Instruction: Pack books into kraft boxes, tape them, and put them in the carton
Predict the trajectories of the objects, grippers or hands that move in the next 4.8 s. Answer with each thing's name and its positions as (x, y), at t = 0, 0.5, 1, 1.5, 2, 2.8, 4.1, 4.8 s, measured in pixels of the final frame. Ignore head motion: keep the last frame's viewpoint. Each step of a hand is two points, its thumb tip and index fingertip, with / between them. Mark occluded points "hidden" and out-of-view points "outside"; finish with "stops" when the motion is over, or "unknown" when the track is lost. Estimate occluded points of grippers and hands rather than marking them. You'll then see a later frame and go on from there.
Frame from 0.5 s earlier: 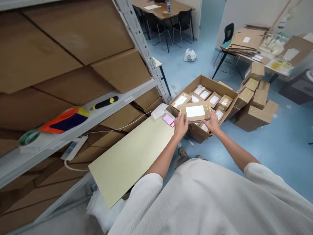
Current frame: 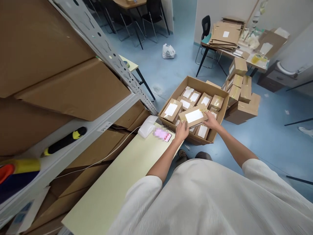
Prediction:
small kraft box with white label: (194, 116) (183, 115) stops
left hand: (188, 128)/(187, 120) (182, 130)/(182, 126) (183, 129)/(184, 124) (183, 129)/(185, 125) (186, 130)/(188, 124) (193, 146)/(191, 140) outside outside
right hand: (203, 122)/(203, 113) (190, 117)/(188, 111) (189, 116)/(191, 108) (190, 118)/(190, 110) (200, 123)/(198, 118) (198, 137)/(194, 136) outside outside

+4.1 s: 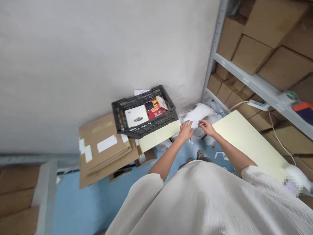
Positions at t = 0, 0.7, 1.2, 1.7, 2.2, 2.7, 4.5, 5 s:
small book with orange title and cartoon cover: (162, 102) (162, 102) (162, 102) (161, 104) (165, 97) (204, 110) (229, 131) (228, 131)
left hand: (192, 129)/(192, 122) (166, 118)/(166, 113) (159, 109)/(161, 106) (154, 104)/(157, 104) (143, 86)/(143, 87) (195, 112)/(196, 108) (223, 131)/(227, 130) (221, 131)/(226, 129)
right hand: (200, 125)/(198, 122) (173, 114)/(170, 113) (166, 103)/(162, 103) (164, 102)/(161, 102) (165, 94)/(167, 96) (209, 109)/(209, 111) (232, 133)/(234, 133) (232, 132)/(232, 133)

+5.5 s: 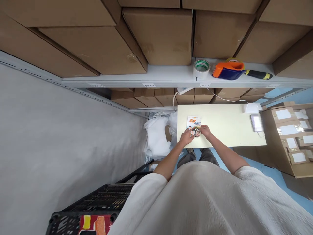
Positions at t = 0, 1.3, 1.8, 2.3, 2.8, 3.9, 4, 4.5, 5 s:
small book with orange title and cartoon cover: (194, 126) (193, 124) (193, 125) (199, 125) (190, 124) (187, 119) (187, 118) stops
right hand: (198, 129)/(201, 127) (200, 131)/(198, 128) (198, 131)/(199, 128) (199, 130)/(202, 131) (195, 130)/(195, 130) (194, 138)/(191, 128) (193, 137)/(191, 127) (193, 134)/(190, 124) (199, 132)/(197, 126)

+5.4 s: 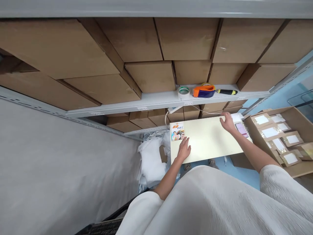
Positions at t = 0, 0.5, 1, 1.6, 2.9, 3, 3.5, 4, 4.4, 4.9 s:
black and yellow utility knife: (226, 92) (225, 91) (225, 91) (239, 131) (238, 136) stops
orange and blue tape dispenser: (204, 91) (204, 91) (204, 91) (204, 91) (204, 91) (204, 91) (203, 92) (225, 112) (229, 136) (230, 136)
left hand: (189, 146)/(189, 138) (207, 144)/(206, 137) (212, 146)/(211, 141) (218, 146)/(218, 141) (207, 145)/(207, 141) (204, 146)/(204, 141) (191, 147)/(193, 142) (201, 145)/(204, 141) (204, 149)/(206, 145) (207, 149)/(208, 145)
right hand: (220, 119)/(219, 116) (227, 94)/(226, 91) (228, 94)/(227, 92) (239, 133)/(238, 131) (219, 105)/(215, 97) (213, 100)/(211, 91) (208, 95)/(207, 91) (223, 120)/(225, 118) (227, 140)/(229, 140) (227, 140)/(227, 139)

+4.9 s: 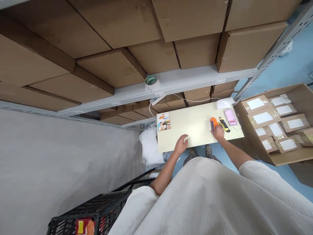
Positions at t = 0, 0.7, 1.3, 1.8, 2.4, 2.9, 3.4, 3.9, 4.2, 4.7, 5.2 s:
translucent white foam wrap sheet: (150, 146) (150, 146) (150, 146) (150, 146) (150, 146) (150, 144) (140, 148) (127, 151) (138, 144) (160, 132) (178, 135)
left hand: (186, 140)/(189, 136) (175, 151)/(175, 146) (149, 174)/(147, 168) (139, 164)/(137, 160) (144, 149)/(142, 146) (149, 148)/(147, 145) (144, 148)/(142, 145) (132, 151)/(130, 146) (136, 148)/(133, 141) (169, 141)/(167, 131) (184, 144)/(182, 136)
right hand: (212, 130)/(213, 128) (190, 129)/(189, 128) (151, 150)/(151, 149) (140, 140)/(140, 140) (149, 131)/(149, 131) (148, 131)/(149, 130) (134, 136)/(135, 136) (130, 141)/(125, 131) unknown

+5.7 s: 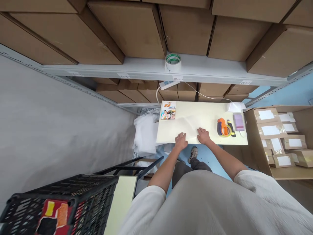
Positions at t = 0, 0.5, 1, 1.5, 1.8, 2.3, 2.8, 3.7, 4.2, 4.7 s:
small book with orange title and cartoon cover: (168, 111) (168, 111) (168, 111) (168, 111) (168, 111) (169, 111) (171, 110) (188, 133) stops
translucent white foam wrap sheet: (183, 129) (185, 131) (185, 130) (185, 129) (183, 128) (174, 132) stops
left hand: (186, 142)/(186, 134) (183, 141)/(182, 134) (182, 142)/(182, 134) (181, 142)/(182, 134) (177, 137)/(179, 131) (164, 118)/(164, 114) (166, 112)/(166, 112) (183, 137)/(182, 136) (189, 142)/(193, 134) (189, 142)/(193, 134)
right hand: (198, 135)/(196, 130) (201, 137)/(200, 134) (200, 138)/(199, 135) (202, 141)/(200, 136) (202, 141)/(201, 136) (176, 122)/(177, 119) (173, 119)/(175, 116) (194, 138)/(193, 138) (205, 136)/(209, 135) (200, 135)/(201, 135)

